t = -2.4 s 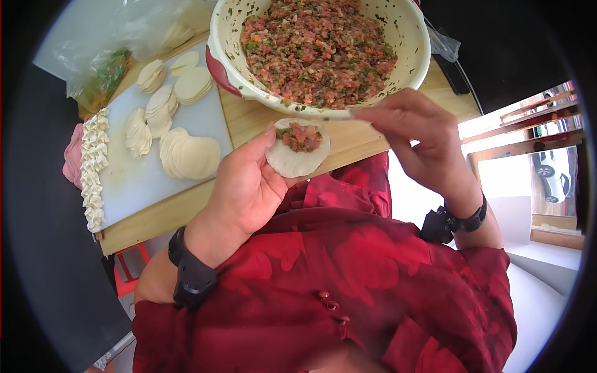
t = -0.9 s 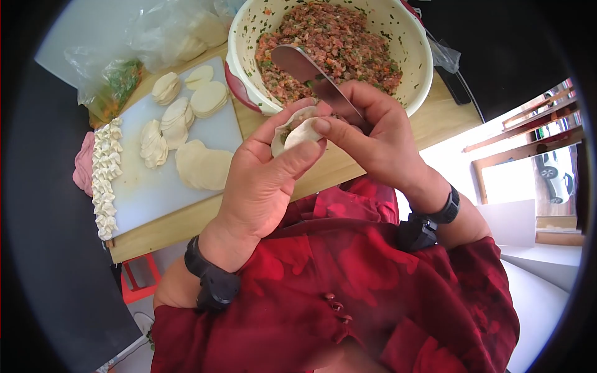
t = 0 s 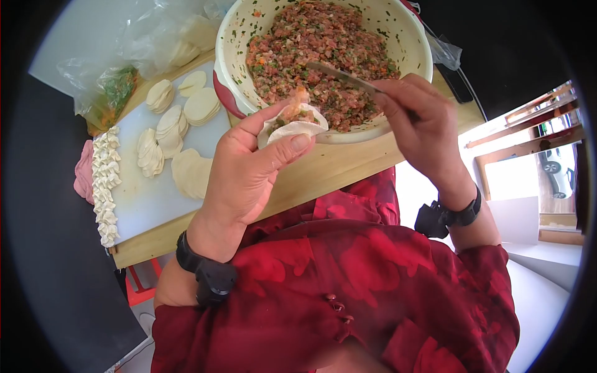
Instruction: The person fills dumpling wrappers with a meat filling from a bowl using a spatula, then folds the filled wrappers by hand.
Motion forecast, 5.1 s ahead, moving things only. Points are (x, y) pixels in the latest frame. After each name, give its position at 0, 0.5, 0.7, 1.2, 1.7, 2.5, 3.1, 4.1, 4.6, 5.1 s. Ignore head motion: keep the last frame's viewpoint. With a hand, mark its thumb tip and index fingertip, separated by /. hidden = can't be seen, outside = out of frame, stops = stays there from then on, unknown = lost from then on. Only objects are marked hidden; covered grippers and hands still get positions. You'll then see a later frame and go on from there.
metal spatula: (353, 80) (352, 74) (328, 99) (335, 105) (318, 70) (287, 93) (291, 56) (352, 82) (351, 72) (351, 74)
dumpling wrapper with filling: (294, 125) (292, 115) (293, 115) (293, 120) (302, 124) (285, 121) (271, 123) hidden hidden hidden
left hand: (305, 140)/(299, 100) (306, 129)/(299, 92) (304, 129)/(297, 89) (300, 125)/(302, 96) (296, 126)/(303, 107) (274, 125)/(273, 113) (252, 114)/(245, 113) (104, 194)/(103, 188) (212, 168)/(211, 156) (207, 172)/(210, 168)
right hand: (375, 109)/(368, 96) (379, 93)/(374, 83) (366, 114)/(357, 101) (371, 120)/(360, 109) (317, 130)/(336, 111) (297, 120)/(306, 109) (286, 108)/(275, 101) (359, 94)/(353, 80) (362, 103)/(358, 91) (364, 101)/(362, 95)

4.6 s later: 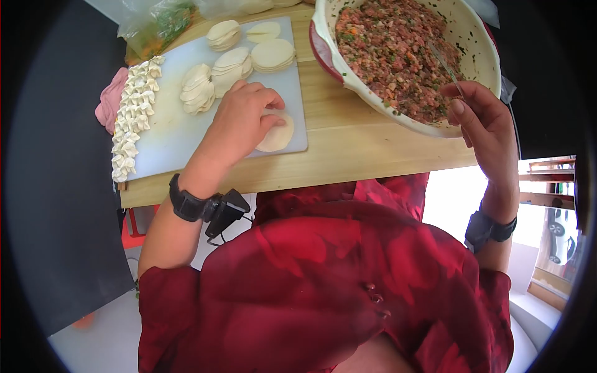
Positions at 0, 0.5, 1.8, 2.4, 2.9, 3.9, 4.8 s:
metal spatula: (450, 73) (449, 74) (439, 88) (334, 124) (277, 88) (270, 109) (298, 92)
left hand: (274, 118)/(277, 105) (269, 121)/(276, 116) (268, 146)/(272, 140) (247, 124)/(252, 118) (245, 134)/(245, 120) (257, 128)/(254, 123) (252, 148)/(262, 130)
right hand: (454, 103)/(448, 91) (455, 102)/(450, 96) (443, 119)/(437, 106) (340, 164)/(338, 158) (284, 119)/(290, 111) (277, 125)/(280, 113) (295, 124)/(303, 130)

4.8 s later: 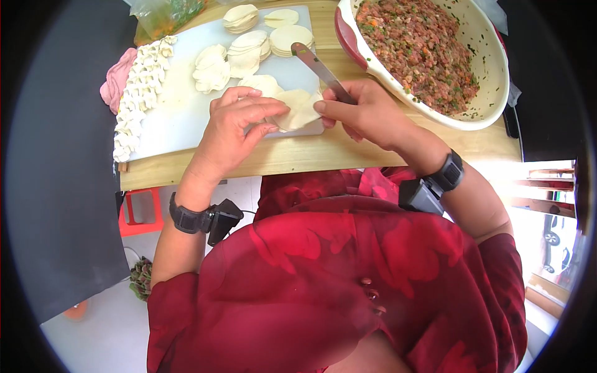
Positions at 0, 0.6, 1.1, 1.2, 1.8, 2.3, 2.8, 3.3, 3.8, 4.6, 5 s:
metal spatula: (323, 73) (348, 50) (321, 72) (322, 73) (315, 84) (307, 85) (319, 62) (321, 45) (290, 114) (290, 84) (318, 72)
round dumpling wrapper: hidden (326, 110) (313, 93) (311, 99) (303, 112) (282, 125) (198, 121) (177, 118) stops
round dumpling wrapper: (301, 109) (330, 104) (321, 92) (317, 98) (312, 114) (301, 119) (305, 102) (300, 76) stops
left hand: (270, 127)/(282, 109) (336, 123)/(334, 92) (306, 100)/(312, 87) (305, 101)/(309, 88) (290, 110)/(294, 92) (280, 117)/(278, 114) (184, 110)/(191, 98) (262, 128)/(261, 109) (262, 135)/(257, 133) (277, 124)/(282, 126) (269, 111)/(274, 108)
right hand: (319, 104)/(325, 112) (338, 86)/(340, 104) (320, 115)/(327, 95) (322, 112)/(329, 97) (322, 109)/(322, 104) (302, 123)/(308, 118) (313, 93)/(314, 94) (318, 65)/(324, 54) (287, 127)/(291, 114) (294, 115)/(298, 116) (305, 102)/(307, 103)

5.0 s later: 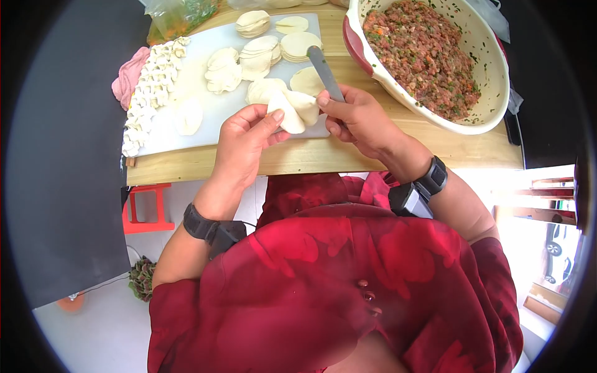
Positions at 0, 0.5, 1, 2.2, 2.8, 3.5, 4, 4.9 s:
metal spatula: (326, 76) (318, 82) (300, 79) (273, 79) (301, 46) (453, 82) (435, 101) (415, 117)
round dumpling wrapper: (285, 112) (220, 127) hidden hidden hidden (219, 121) stops
round dumpling wrapper: (304, 106) (316, 116) (311, 112) stops
round dumpling wrapper: hidden (274, 107) (274, 107) (266, 109) (291, 86) (360, 128) (395, 119) (389, 119)
left hand: (279, 111)/(284, 109) (210, 114)/(215, 109) (240, 114)/(237, 112) (255, 111)/(252, 99) (233, 116)/(231, 103) (358, 108)/(367, 113) (387, 103)/(395, 105) (372, 95)/(390, 100)
right hand: (314, 104)/(315, 105) (314, 110)/(316, 111) (307, 104)/(313, 101) (272, 104)/(285, 100) (296, 76)/(304, 76) (465, 89)/(457, 79) (450, 105)/(443, 97) (450, 140)/(439, 117)

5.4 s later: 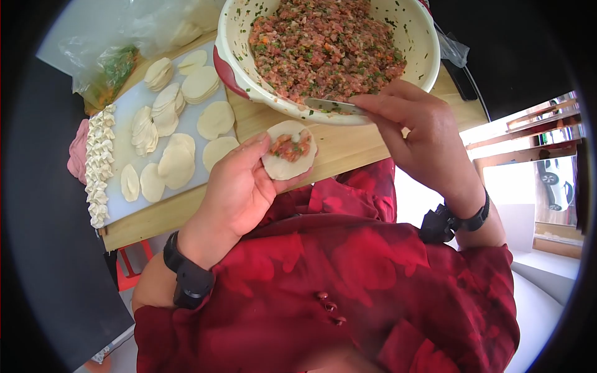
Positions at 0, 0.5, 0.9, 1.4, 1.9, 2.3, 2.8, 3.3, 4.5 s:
metal spatula: (340, 107) (330, 119) (303, 175) (287, 160) (285, 89) (281, 98) (256, 120) (232, 99) (340, 73)
round dumpling wrapper: (289, 150) (297, 147) (294, 141) (268, 141) (265, 138) (264, 138) (249, 139) (190, 141) hidden
left hand: (263, 135)/(290, 130) (270, 130)/(299, 124) (256, 130)/(290, 125) (228, 125)/(267, 114) (257, 131)/(285, 118) (247, 138)/(264, 121) (242, 140)/(236, 131) (178, 143)/(171, 140) (97, 191)/(93, 181)
right hand: (381, 115)/(366, 101) (384, 139)/(358, 120) (330, 167)/(322, 152) (312, 156)/(296, 143) (283, 127)/(295, 115) (280, 140)/(289, 120) (266, 130)/(261, 122) (231, 134)/(225, 115) (318, 115)/(319, 99)

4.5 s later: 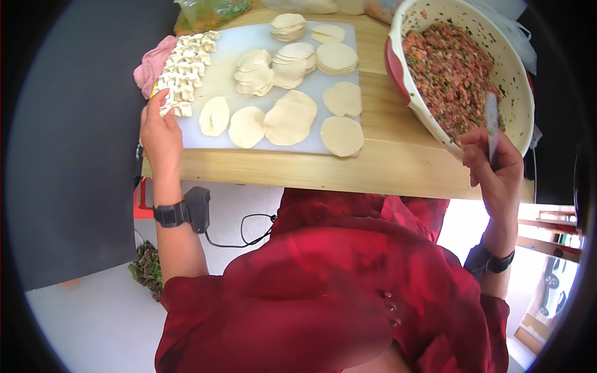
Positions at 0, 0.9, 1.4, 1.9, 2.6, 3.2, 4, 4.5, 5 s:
metal spatula: (492, 129) (468, 134) (478, 150) (470, 147) (459, 150) (478, 164) (492, 102) (487, 117) (468, 130)
round dumpling wrapper: (341, 136) (358, 132) (423, 165) (430, 164) (425, 147) (444, 140) (460, 141) (449, 131) (444, 132)
left hand: (172, 108)/(171, 96) (347, 108)/(351, 112) (420, 145)/(426, 149) (423, 140)/(433, 147) (410, 124)/(426, 125) (434, 114)/(445, 117) (461, 132)/(461, 123) (449, 129)/(451, 114) (431, 134)/(436, 122)
right hand: (466, 149)/(467, 136) (489, 145)/(486, 145) (498, 157)/(494, 155) (489, 161)/(485, 154) (482, 179)/(481, 164) (482, 174)/(490, 158) (486, 135)/(484, 135) (459, 146)/(469, 137) (454, 140)/(458, 135)

